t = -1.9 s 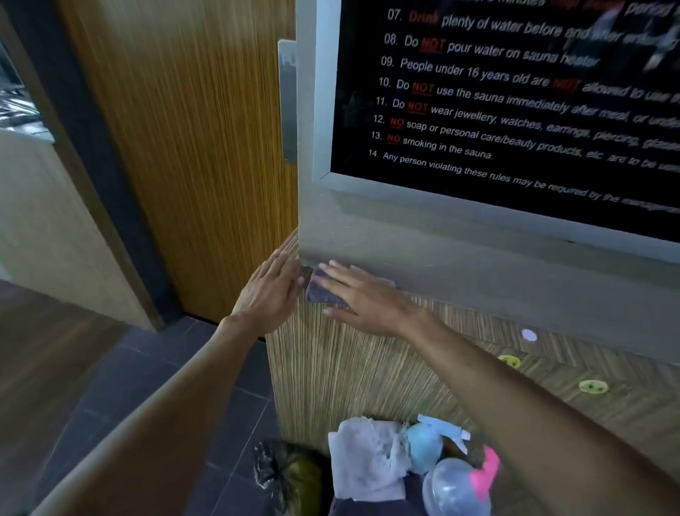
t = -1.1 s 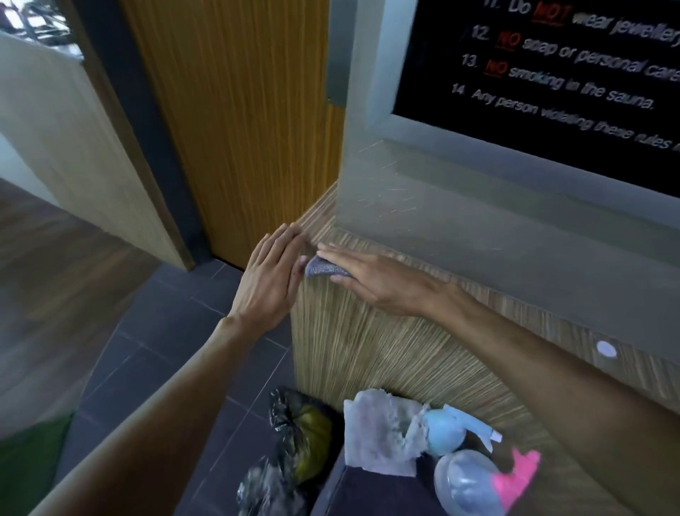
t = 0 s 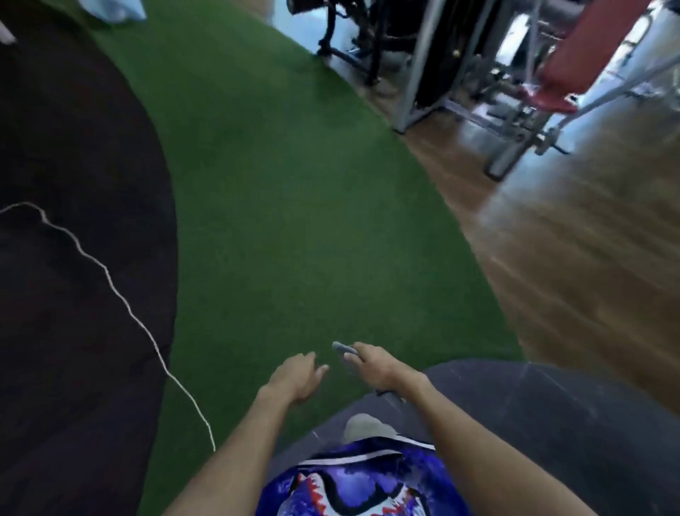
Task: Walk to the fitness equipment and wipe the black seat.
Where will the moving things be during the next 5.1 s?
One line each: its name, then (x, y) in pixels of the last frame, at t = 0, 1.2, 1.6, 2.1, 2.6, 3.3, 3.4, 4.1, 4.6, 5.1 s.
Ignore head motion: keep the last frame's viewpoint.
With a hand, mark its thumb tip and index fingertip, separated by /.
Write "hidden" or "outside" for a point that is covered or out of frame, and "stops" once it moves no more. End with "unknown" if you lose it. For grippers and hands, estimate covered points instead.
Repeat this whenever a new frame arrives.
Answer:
small grey folded rag: (350, 352) (137, 114) (99, 62) (58, 13) outside outside outside outside outside outside
left hand: (320, 362)/(306, 364) (111, 118)/(111, 130) (79, 59)/(82, 71) (40, 14)/(44, 25) outside outside outside outside outside outside
right hand: (342, 351)/(346, 359) (130, 111)/(142, 120) (93, 57)/(104, 67) (54, 12)/(63, 20) outside outside outside outside outside outside

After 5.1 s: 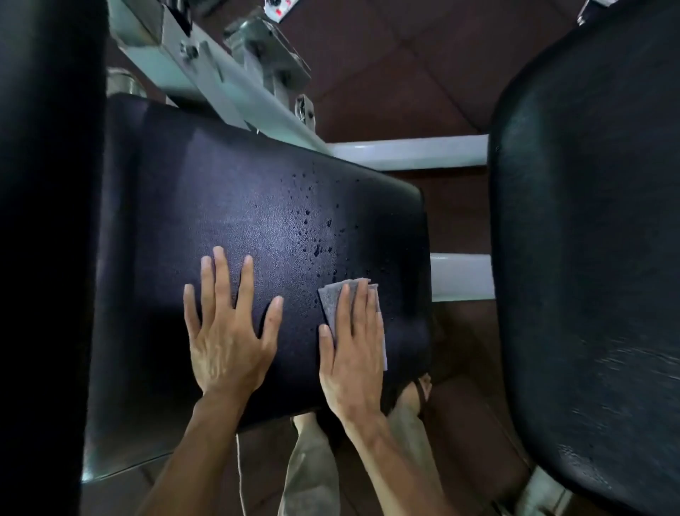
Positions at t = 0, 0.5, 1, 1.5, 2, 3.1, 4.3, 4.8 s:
small grey folded rag: (352, 315) (343, 245) (355, 201) (410, 230) (408, 274) (292, 248) (301, 281) (302, 310)
left hand: (272, 299)/(240, 260) (273, 297)/(241, 257) (267, 293)/(241, 256) (266, 293)/(242, 256) (264, 294)/(241, 256) (260, 292)/(239, 254) (250, 291)/(236, 257) (320, 314)/(300, 274)
right hand: (325, 325)/(350, 287) (324, 275)/(338, 238) (336, 201)/(354, 170) (391, 222)/(411, 200) (394, 281)/(414, 254) (297, 275)/(292, 236) (292, 283)/(306, 245) (349, 295)/(365, 260)

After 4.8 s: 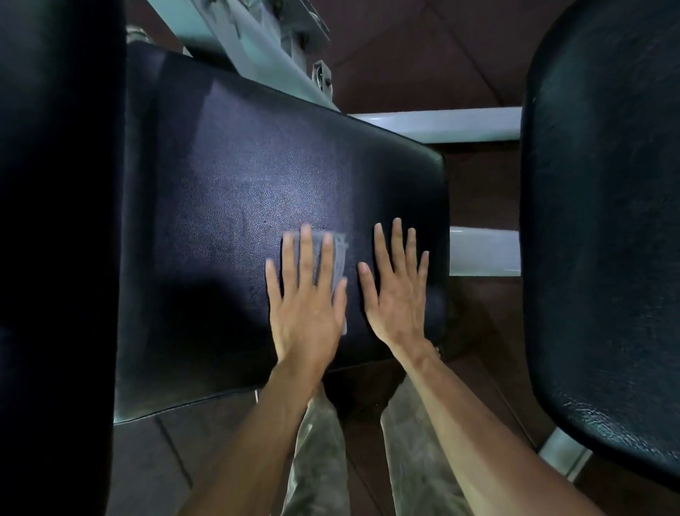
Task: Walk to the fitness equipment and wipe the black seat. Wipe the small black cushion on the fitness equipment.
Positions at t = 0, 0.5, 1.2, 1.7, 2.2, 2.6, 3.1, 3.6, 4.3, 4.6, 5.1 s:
small grey folded rag: (319, 277) (282, 200) (301, 161) (354, 274) (408, 248) (375, 207) (367, 235) (443, 420) outside outside outside
left hand: (337, 282)/(318, 240) (308, 195)/(275, 156) (333, 158)/(303, 114) (322, 240)/(300, 201) (301, 228)/(269, 190) (304, 227)/(273, 188) (304, 230)/(272, 192) (402, 443)/(377, 394) outside outside outside
right hand: (366, 264)/(384, 230) (368, 264)/(385, 228) (366, 265)/(383, 228) (379, 265)/(399, 230) (398, 247)/(430, 222) (355, 223)/(378, 187) (363, 241)/(377, 207) (437, 422)/(427, 385) outside outside outside

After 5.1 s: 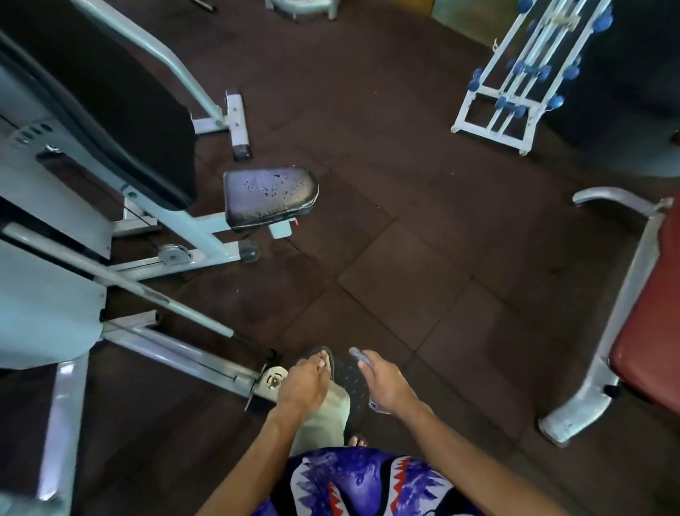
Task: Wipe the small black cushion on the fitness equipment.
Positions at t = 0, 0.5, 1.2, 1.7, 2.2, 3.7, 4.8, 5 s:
small grey folded rag: (363, 362) (319, 244) (291, 178) (286, 177) (284, 172) (271, 184) (245, 191) (271, 188)
left hand: (325, 363)/(320, 365) (283, 248)/(283, 259) (260, 182)/(259, 186) (256, 191)/(247, 182) (255, 190)/(247, 183) (272, 180)/(259, 174) (261, 197)/(251, 189) (278, 188)/(276, 179)
right hand: (360, 358)/(360, 353) (319, 247)/(320, 251) (291, 178)/(293, 178) (277, 181)/(285, 172) (274, 176)/(280, 166) (295, 179)/(300, 169) stops

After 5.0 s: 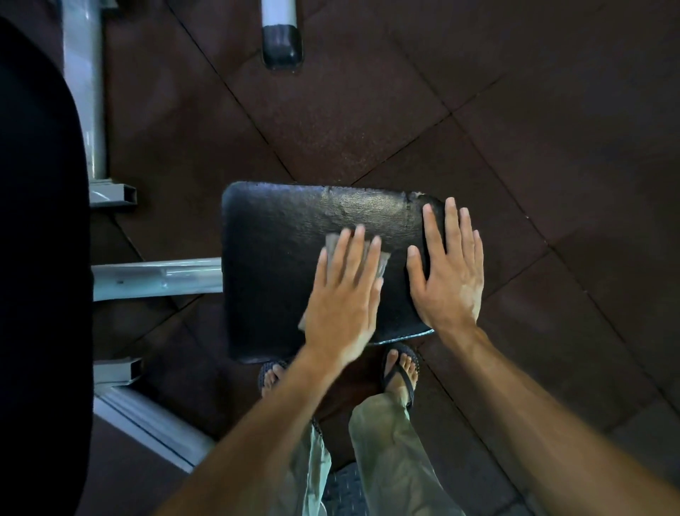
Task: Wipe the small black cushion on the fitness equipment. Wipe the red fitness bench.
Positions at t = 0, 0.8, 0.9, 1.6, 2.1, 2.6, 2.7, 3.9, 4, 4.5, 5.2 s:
small grey folded rag: (346, 277) (271, 233) (266, 275) (296, 274) (371, 292) (430, 238) (398, 223) outside outside outside outside
left hand: (366, 269)/(361, 229) (284, 232)/(271, 198) (282, 264)/(259, 233) (325, 268)/(305, 236) (312, 252)/(293, 219) (309, 256)/(286, 222) (309, 255)/(286, 221) outside outside outside outside
right hand: (417, 247)/(436, 209) (419, 248)/(437, 209) (419, 247)/(438, 209) (418, 247)/(436, 209) (379, 273)/(399, 234) (407, 223)/(443, 197) (371, 207)/(402, 178) outside outside outside outside

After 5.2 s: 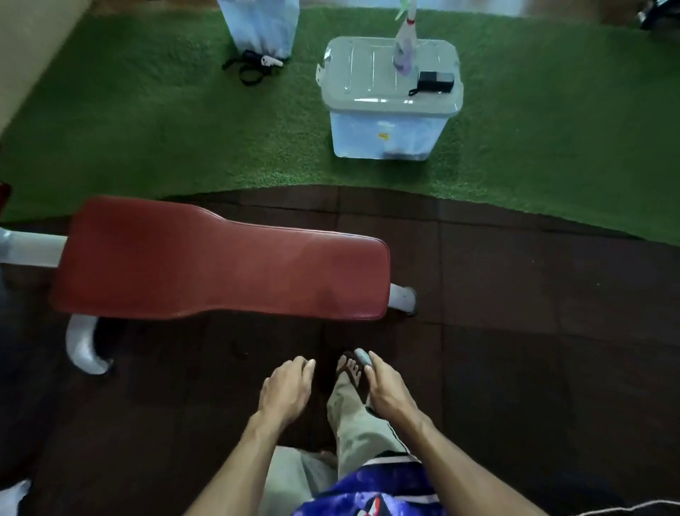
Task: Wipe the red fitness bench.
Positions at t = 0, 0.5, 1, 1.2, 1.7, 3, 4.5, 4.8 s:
small grey folded rag: (363, 361) (347, 283) (358, 296) (357, 249) (372, 253) (310, 276) (246, 251) (181, 266)
left hand: (311, 357)/(307, 374) (299, 271)/(296, 259) (295, 265)/(290, 246) (295, 265)/(290, 246) (294, 266)/(289, 246) (313, 278)/(313, 260) (255, 251)/(254, 234) (192, 259)/(190, 240)
right hand: (365, 362)/(363, 352) (348, 279)/(356, 268) (358, 288)/(369, 276) (346, 248)/(359, 238) (361, 252)/(377, 246) (342, 271)/(354, 256) (275, 271)/(286, 255) (259, 270)/(268, 254)

